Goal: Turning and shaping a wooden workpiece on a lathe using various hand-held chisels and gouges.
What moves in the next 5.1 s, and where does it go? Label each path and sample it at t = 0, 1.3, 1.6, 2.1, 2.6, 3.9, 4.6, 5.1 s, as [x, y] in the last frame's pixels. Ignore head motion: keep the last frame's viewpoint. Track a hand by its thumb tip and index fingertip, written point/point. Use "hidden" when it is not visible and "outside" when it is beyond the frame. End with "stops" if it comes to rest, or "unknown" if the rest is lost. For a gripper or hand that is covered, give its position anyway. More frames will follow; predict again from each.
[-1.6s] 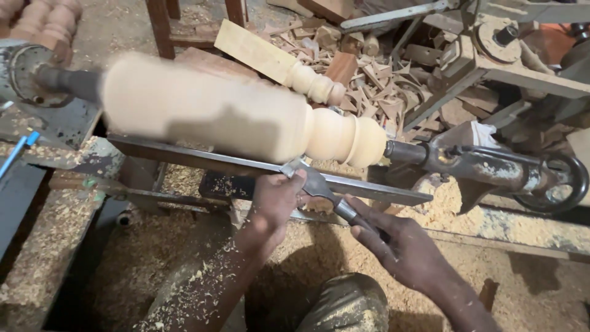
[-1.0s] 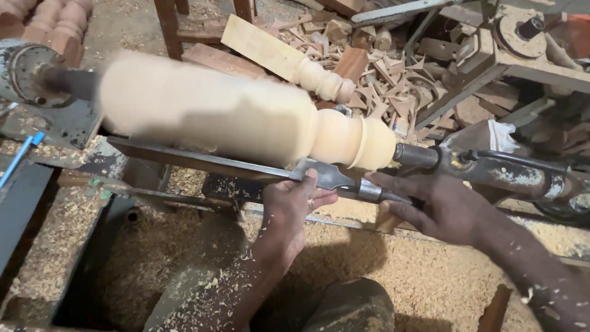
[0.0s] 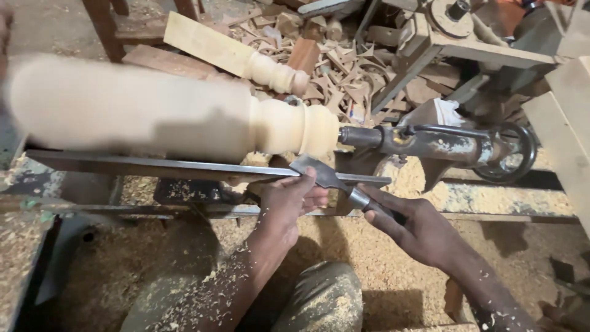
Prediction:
wide skew chisel with black handle: [358, 197] [342, 213] [362, 200] [343, 224] [328, 234] [294, 228] [331, 223] [357, 216]
left hand: [313, 173]/[316, 183] [308, 173]/[307, 187] [316, 176]/[320, 187] [333, 177]/[345, 190] [326, 178]/[340, 195] [314, 180]/[321, 200] [332, 180]/[338, 193] [345, 183]/[350, 187]
right hand: [365, 219]/[361, 186] [351, 242]/[355, 217] [373, 222]/[365, 197] [347, 231]/[337, 251] [330, 233]/[313, 259] [291, 231]/[264, 240] [334, 231]/[321, 252] [360, 238]/[372, 211]

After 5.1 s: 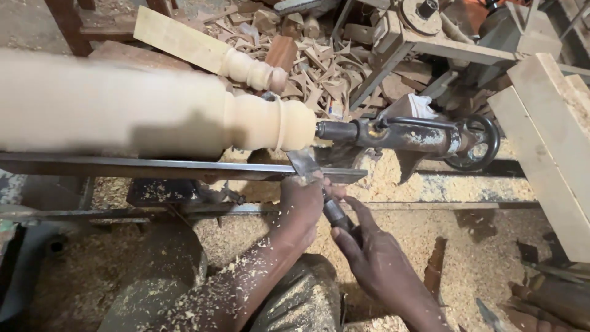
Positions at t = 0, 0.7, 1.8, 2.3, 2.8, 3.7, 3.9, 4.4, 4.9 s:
wide skew chisel with black handle: [332, 209] [360, 195] [360, 194] [348, 206] [347, 213] [365, 192] [368, 190] [362, 181] [359, 186]
left hand: [321, 178]/[326, 181] [326, 172]/[336, 190] [324, 173]/[329, 188] [319, 175]/[321, 187] [321, 178]/[317, 194] [331, 177]/[336, 195] [330, 175]/[337, 191] [323, 166]/[331, 183] [321, 169]/[326, 184]
right hand: [333, 230]/[346, 204] [370, 209]/[361, 179] [369, 208]/[360, 184] [352, 218]/[353, 192] [346, 227]/[354, 205] [376, 208]/[361, 181] [381, 205]/[367, 177] [380, 194]/[364, 168] [377, 202]/[363, 173]

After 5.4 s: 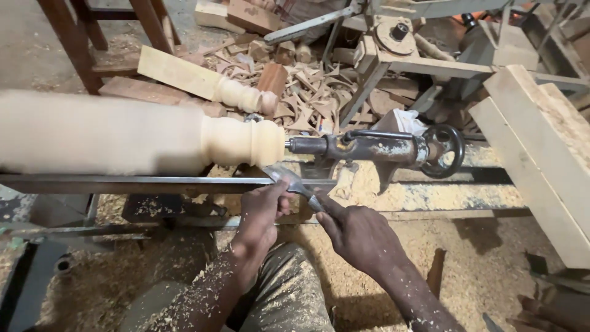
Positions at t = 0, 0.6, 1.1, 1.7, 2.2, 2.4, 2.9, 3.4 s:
wide skew chisel with black handle: [314, 202] [299, 211] [305, 210] [280, 219] [253, 220] [255, 219] [302, 218] [303, 216]
left hand: [286, 180]/[290, 194] [281, 178]/[278, 192] [286, 174]/[284, 188] [275, 176]/[270, 187] [263, 172]/[262, 180] [263, 174]/[262, 182] [291, 175]/[290, 191] [289, 177]/[290, 194]
right hand: [320, 216]/[317, 191] [298, 230]/[304, 203] [301, 244]/[308, 197] [263, 264]/[287, 204] [222, 258]/[270, 210] [227, 261]/[273, 211] [305, 244]/[313, 213] [303, 242]/[310, 211]

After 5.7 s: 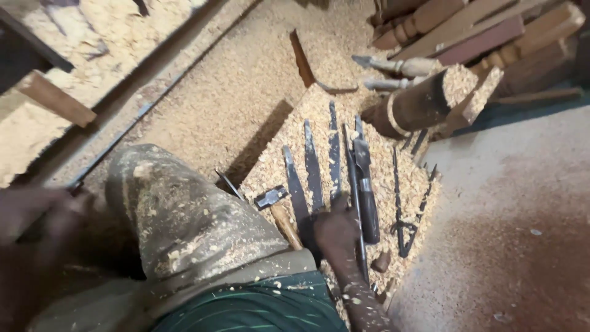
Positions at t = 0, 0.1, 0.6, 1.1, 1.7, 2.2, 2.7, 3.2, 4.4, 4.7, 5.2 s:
narrow flat steel chisel: [336, 184] [332, 196] [304, 195] outside outside outside outside outside outside outside outside
left hand: [67, 227]/[61, 221] [103, 236]/[95, 229] [170, 241]/[164, 208] outside outside outside outside outside outside outside outside
right hand: [322, 211]/[349, 199] [325, 213]/[350, 202] [292, 202]/[306, 167] [51, 192]/[17, 148] outside outside outside outside outside outside outside

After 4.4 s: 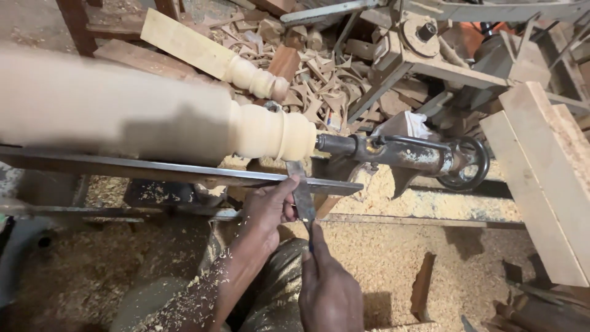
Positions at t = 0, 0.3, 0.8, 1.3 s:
narrow flat steel chisel: [308, 219] [297, 227] [310, 193] [305, 196]
left hand: [295, 179]/[289, 199] [285, 184]/[278, 203] [281, 167]/[285, 188] [278, 167]/[282, 188]
right hand: [307, 256]/[318, 223] [293, 262]/[308, 229] [320, 218]/[315, 190] [313, 218]/[313, 195]

